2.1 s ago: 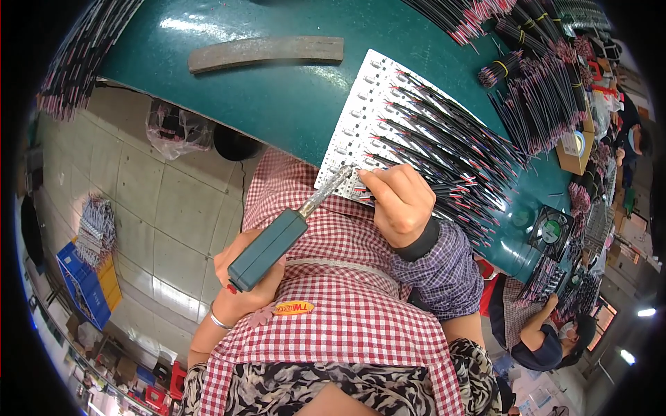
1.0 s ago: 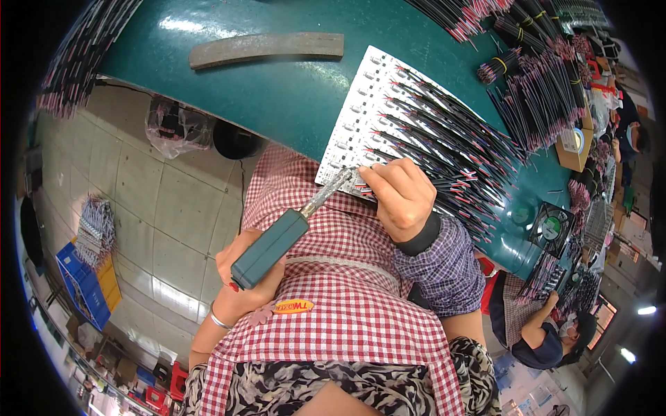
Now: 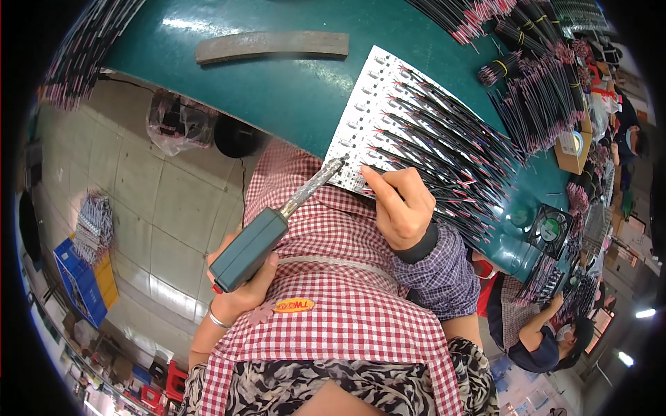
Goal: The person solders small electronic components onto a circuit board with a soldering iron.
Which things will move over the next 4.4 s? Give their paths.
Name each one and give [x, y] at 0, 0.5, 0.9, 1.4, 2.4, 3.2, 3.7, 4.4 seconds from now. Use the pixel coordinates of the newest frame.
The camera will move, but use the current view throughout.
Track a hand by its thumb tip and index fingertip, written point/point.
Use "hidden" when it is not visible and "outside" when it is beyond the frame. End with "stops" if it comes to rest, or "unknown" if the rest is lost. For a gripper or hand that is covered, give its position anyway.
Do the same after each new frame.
dark green soldering gun: [252, 246] [262, 247] [268, 248] [262, 253] [261, 255] [128, 279] [48, 293] [119, 184]
left hand: [270, 260]/[264, 244] [275, 260]/[270, 245] [277, 260]/[273, 245] [274, 263]/[270, 248] [273, 265]/[268, 252] [144, 272]/[144, 246] [50, 276]/[49, 268] [153, 195]/[135, 170]
right hand: [384, 192]/[369, 163] [378, 198]/[364, 176] [376, 198]/[364, 179] [377, 198]/[365, 179] [379, 200]/[363, 179] [380, 198]/[365, 179] [445, 199]/[455, 164] [450, 68]/[456, 45]

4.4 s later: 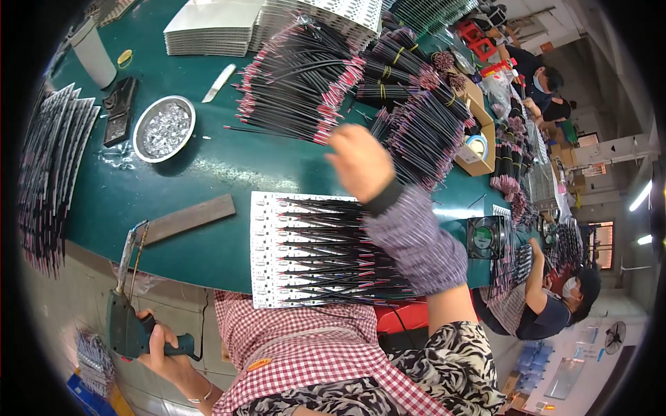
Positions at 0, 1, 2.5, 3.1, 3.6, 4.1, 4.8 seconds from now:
dark green soldering gun: [127, 322] [135, 300] [133, 299] [132, 289] [129, 285] [141, 285] [143, 289]
handful of black wires: hidden [399, 183] [393, 183] [465, 185] [464, 208] [405, 169] [352, 181]
left hand: [155, 327]/[134, 310] [167, 305]/[150, 286] [162, 305]/[151, 297] [166, 297]/[154, 290] [159, 292]/[163, 302] [173, 297]/[158, 281] [176, 307]/[162, 280]
right hand: [332, 160]/[328, 141] [411, 192]/[409, 181] [391, 183]/[394, 179] [459, 182]/[465, 181] [462, 195]/[460, 197] [412, 173]/[411, 167] [306, 175]/[295, 162]

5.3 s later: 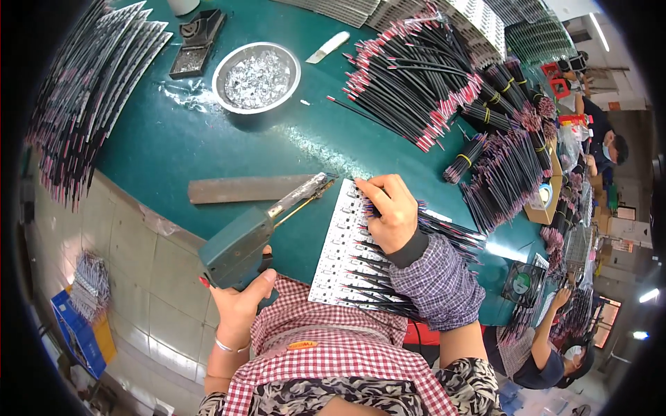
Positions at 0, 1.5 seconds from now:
dark green soldering gun: [239, 245] [289, 262]
left hand: [269, 272]/[254, 243] [299, 278]/[294, 263]
right hand: [376, 206]/[360, 182] [384, 223]/[371, 200]

